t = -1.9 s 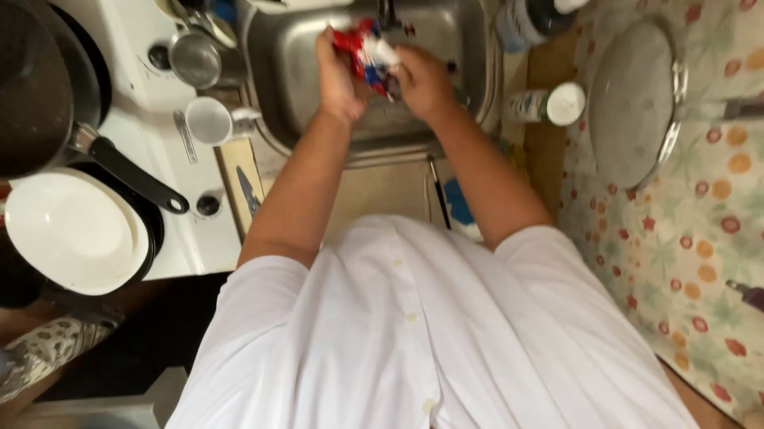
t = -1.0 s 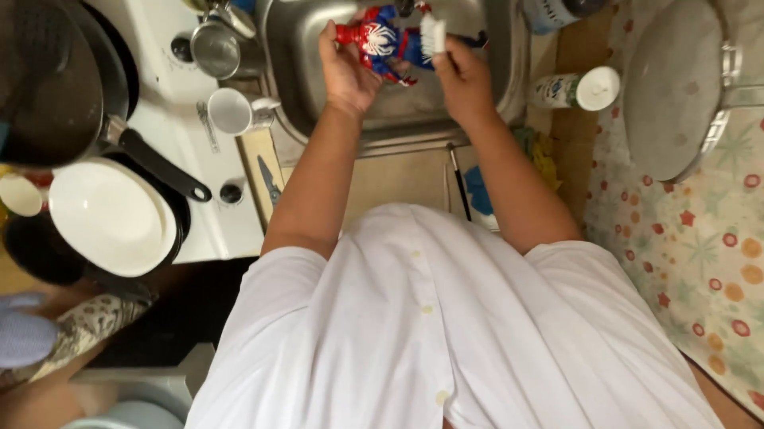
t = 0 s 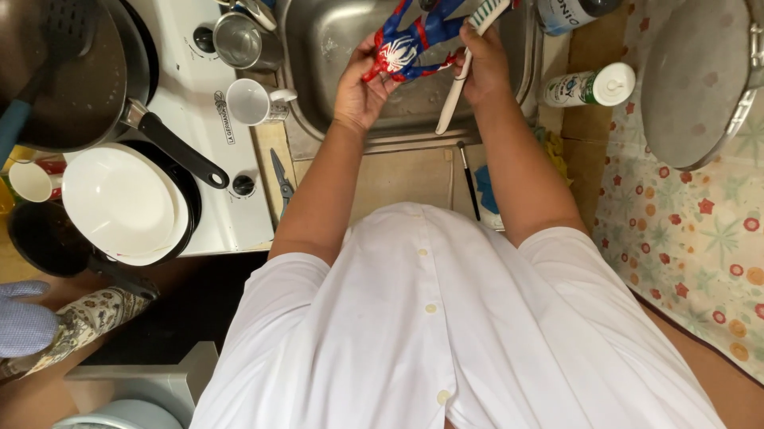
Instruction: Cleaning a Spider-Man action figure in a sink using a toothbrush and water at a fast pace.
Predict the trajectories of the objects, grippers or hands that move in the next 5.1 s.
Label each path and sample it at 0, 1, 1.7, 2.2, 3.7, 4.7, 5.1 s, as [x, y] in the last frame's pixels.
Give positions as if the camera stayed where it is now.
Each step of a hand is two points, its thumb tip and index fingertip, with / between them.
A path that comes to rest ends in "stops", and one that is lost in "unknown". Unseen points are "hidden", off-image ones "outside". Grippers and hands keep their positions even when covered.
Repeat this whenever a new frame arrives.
Spider-Man action figure: [406, 48] [411, 51] [410, 46] [412, 41] [404, 43] [421, 71] [408, 39]
large white scrub brush: [466, 60] [452, 66] [449, 66] [451, 63] [458, 70] [511, 166] [519, 166]
left hand: [373, 59]/[377, 38] [416, 71]/[410, 38] [415, 65]/[409, 38] [416, 63]/[410, 37] [407, 70]/[400, 40] [417, 64]/[407, 69] [406, 69]/[404, 35]
right hand: [461, 27]/[467, 22] [434, 51]/[426, 51] [440, 58]/[425, 48] [439, 58]/[425, 48] [436, 68]/[445, 63] [509, 155]/[521, 167] [510, 151]/[527, 140]

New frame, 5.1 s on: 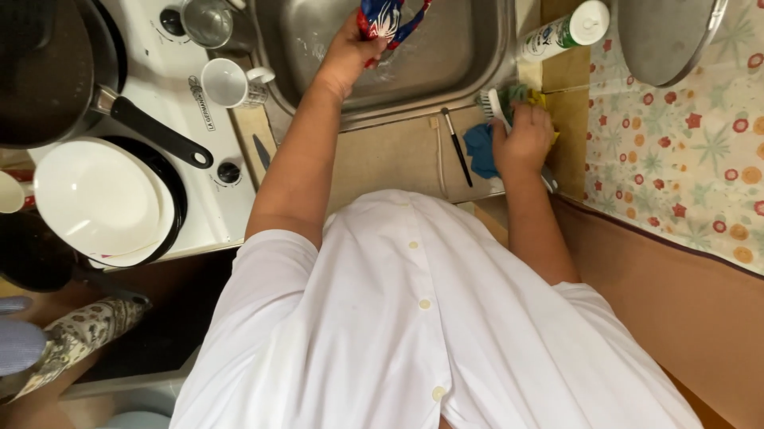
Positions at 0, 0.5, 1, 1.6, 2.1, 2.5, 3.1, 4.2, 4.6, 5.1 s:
Spider-Man action figure: [384, 17] [395, 17] [395, 26] [390, 33] [388, 30] [389, 30] [387, 42] [394, 35] [390, 28] [396, 14]
left hand: [385, 48]/[380, 14] [393, 45]/[388, 36] [381, 24]/[375, 41] [384, 40]/[379, 23] [384, 32]/[381, 14] [384, 34]/[380, 13] [377, 41]/[378, 25] [396, 56]/[385, 25] [396, 51]/[382, 15] [397, 31]/[388, 4]
right hand: [496, 120]/[511, 106] [390, 29]/[389, 34] [395, 30]/[388, 31] [394, 38]/[398, 32] [398, 42]/[399, 31] [397, 38]/[399, 28] [395, 38]/[411, 24] [422, 26]/[418, 40] [421, 22]/[414, 36] [421, 28]/[408, 53]

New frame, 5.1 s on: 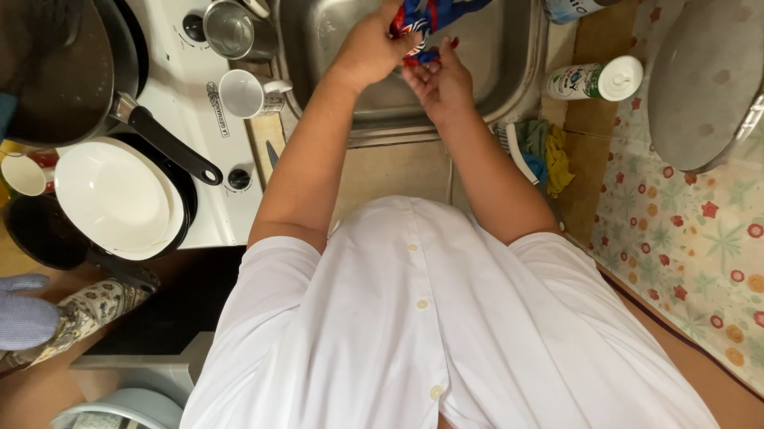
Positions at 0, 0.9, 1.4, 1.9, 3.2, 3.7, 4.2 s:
Spider-Man action figure: [420, 21] [399, 23] [443, 32] [450, 48] [407, 37] [415, 35] [419, 41]
left hand: [418, 41]/[413, 9] [387, 10]/[370, 6] outside/[428, 3] outside [402, 45]/[390, 16] [411, 44]/[402, 10] [409, 40]/[402, 8]
right hand: [445, 36]/[429, 61] outside/[421, 1] outside [468, 5]/[460, 23] outside/[423, 16] outside/[429, 16] [421, 16]/[421, 2]

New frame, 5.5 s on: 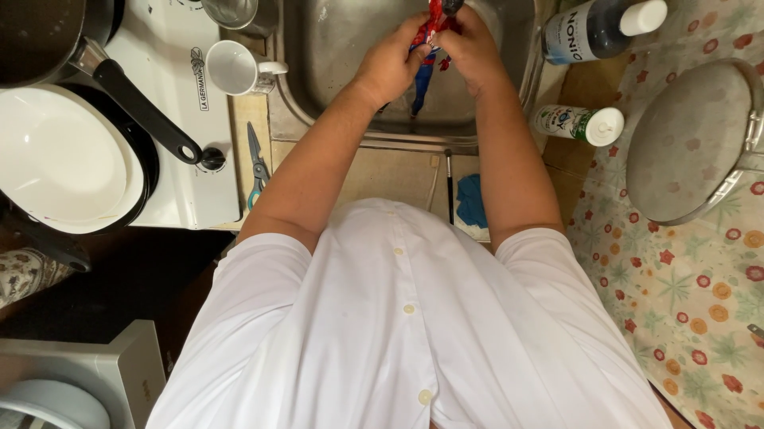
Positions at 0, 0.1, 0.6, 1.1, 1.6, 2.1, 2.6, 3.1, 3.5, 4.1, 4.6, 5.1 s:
left hand: [425, 48]/[427, 12] [425, 48]/[427, 13] [428, 42]/[433, 6] [424, 42]/[430, 7] [426, 43]/[433, 7] [427, 44]/[432, 8] [423, 46]/[428, 11] [424, 46]/[428, 12] [423, 46]/[428, 12] [423, 46]/[430, 13] [423, 46]/[430, 12] [404, 47]/[409, 13]
right hand: [437, 37]/[432, 23] [438, 36]/[432, 23] [440, 30]/[436, 15] [438, 31]/[436, 19] [440, 33]/[436, 20] [439, 33]/[437, 18] [436, 33]/[434, 24] [437, 36]/[434, 26] [436, 35]/[433, 24] [437, 35]/[433, 22] [436, 35]/[434, 23] [420, 44]/[427, 13]

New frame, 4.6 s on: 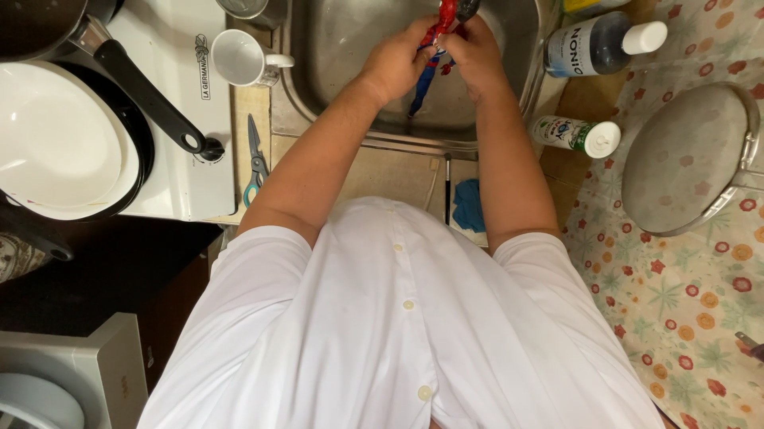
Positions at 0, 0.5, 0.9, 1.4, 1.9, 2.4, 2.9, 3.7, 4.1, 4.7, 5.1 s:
Spider-Man action figure: [433, 54] [420, 48] [407, 55] [412, 59] [415, 63] [415, 68] [417, 71] [427, 70] [447, 60] stops
left hand: [430, 50]/[438, 17] [410, 49]/[418, 16] [395, 62]/[403, 31] [397, 67]/[403, 40] [396, 65]/[409, 43] [398, 65]/[414, 46] [402, 69]/[417, 49] [414, 59]/[426, 52] [446, 33]/[449, 38] stops
right hand: [443, 39]/[442, 28] [427, 47]/[435, 18] [415, 58]/[423, 32] [418, 63]/[425, 40] [418, 69]/[428, 39] [420, 73]/[429, 43] [421, 75]/[430, 45] [432, 67]/[442, 40] [453, 46]/[464, 24] stops

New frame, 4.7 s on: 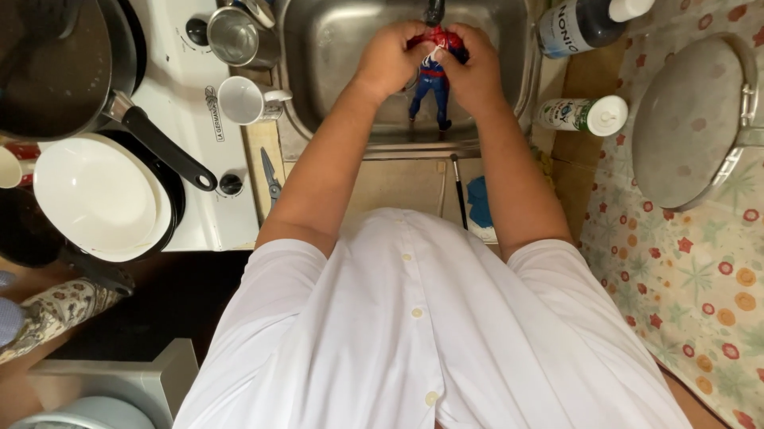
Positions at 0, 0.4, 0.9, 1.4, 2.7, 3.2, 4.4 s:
Spider-Man action figure: [433, 64] [433, 65] [433, 63] [431, 65] [425, 80] [386, 62] [422, 46]
small beige toothbrush: [442, 191] [442, 191] [442, 191] [442, 191] [443, 190] [454, 111] [436, 47]
left hand: [431, 41]/[434, 39] [433, 38]/[431, 41] [426, 35]/[433, 35] [428, 42]/[431, 39] [411, 52]/[411, 38] [370, 45]/[380, 42] [397, 4]/[439, 27]
right hand: [439, 51]/[448, 26] [440, 50]/[447, 25] [441, 51]/[448, 25] [439, 52]/[447, 25] [443, 188]/[456, 196] [462, 113]/[466, 114] [444, 53]/[450, 60]

